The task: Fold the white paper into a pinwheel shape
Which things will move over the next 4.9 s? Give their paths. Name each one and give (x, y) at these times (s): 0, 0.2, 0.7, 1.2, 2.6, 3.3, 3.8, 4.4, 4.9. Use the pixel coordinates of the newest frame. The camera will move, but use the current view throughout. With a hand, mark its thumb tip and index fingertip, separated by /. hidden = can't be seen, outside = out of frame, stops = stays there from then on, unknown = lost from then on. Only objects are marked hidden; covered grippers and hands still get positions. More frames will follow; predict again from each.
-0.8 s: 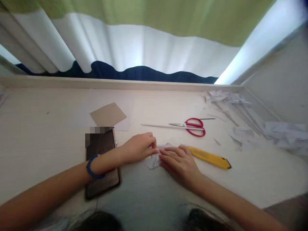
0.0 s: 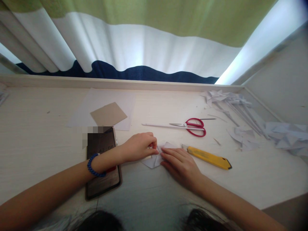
white paper pinwheel: (159, 155) (159, 156) (159, 155) (160, 156) (158, 159) (172, 136) (181, 130) (179, 136) (176, 139)
left hand: (158, 152)/(154, 150) (158, 152)/(154, 151) (158, 153)/(154, 151) (159, 153)/(154, 151) (156, 155)/(153, 138) (170, 135)/(171, 132) (186, 126)/(179, 135) (179, 137)/(178, 140) (177, 139)/(179, 143)
right hand: (164, 163)/(161, 155) (165, 164)/(162, 159) (168, 162)/(160, 157) (167, 161)/(161, 159) (165, 147)/(163, 147) (188, 127)/(184, 125) (194, 128)/(196, 121) (190, 133)/(185, 115) (180, 139)/(181, 138)

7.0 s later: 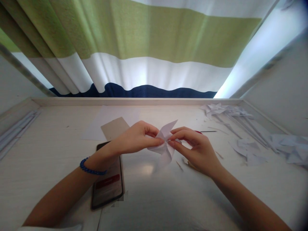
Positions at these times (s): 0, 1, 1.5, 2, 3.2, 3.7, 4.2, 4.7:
left hand: (164, 141)/(166, 145) (165, 143)/(169, 144) (167, 146)/(168, 149) (170, 148)/(169, 151) (167, 148)/(168, 152) (164, 144)/(168, 147) (167, 143)/(168, 146) (167, 145)/(171, 147)
right hand: (172, 142)/(170, 142) (173, 146)/(170, 145) (167, 147)/(176, 136) (168, 150)/(172, 138) (168, 151)/(172, 136) (170, 149)/(169, 144) (172, 144)/(171, 144) (168, 145)/(174, 134)

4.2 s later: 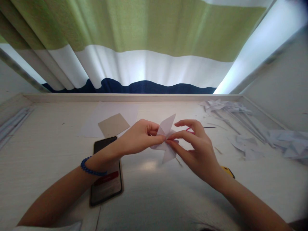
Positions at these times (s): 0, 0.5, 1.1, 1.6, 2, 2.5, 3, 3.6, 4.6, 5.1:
white paper pinwheel: (166, 139) (167, 141) (168, 142) (170, 143) (169, 144) (169, 145) (169, 144) (169, 141) (162, 131) (158, 126)
small toothpick-like pin: (180, 162) (180, 162) (180, 162) (180, 162) (180, 162) (180, 162) (180, 162) (180, 162) (178, 162) (180, 145)
left hand: (166, 139)/(167, 142) (166, 142)/(171, 143) (168, 143)/(170, 147) (167, 149)/(176, 145) (166, 151)/(176, 147) (169, 149)/(174, 147) (169, 147)/(171, 150) (168, 143)/(170, 140) (160, 132)/(163, 135) (161, 128)/(163, 127)
right hand: (172, 140)/(170, 140) (168, 141)/(174, 129) (167, 146)/(171, 136) (168, 146)/(168, 138) (167, 149)/(169, 139) (167, 148)/(169, 138) (168, 151)/(169, 138) (172, 145)/(171, 137) (186, 160)/(184, 164) (186, 150)/(186, 153)

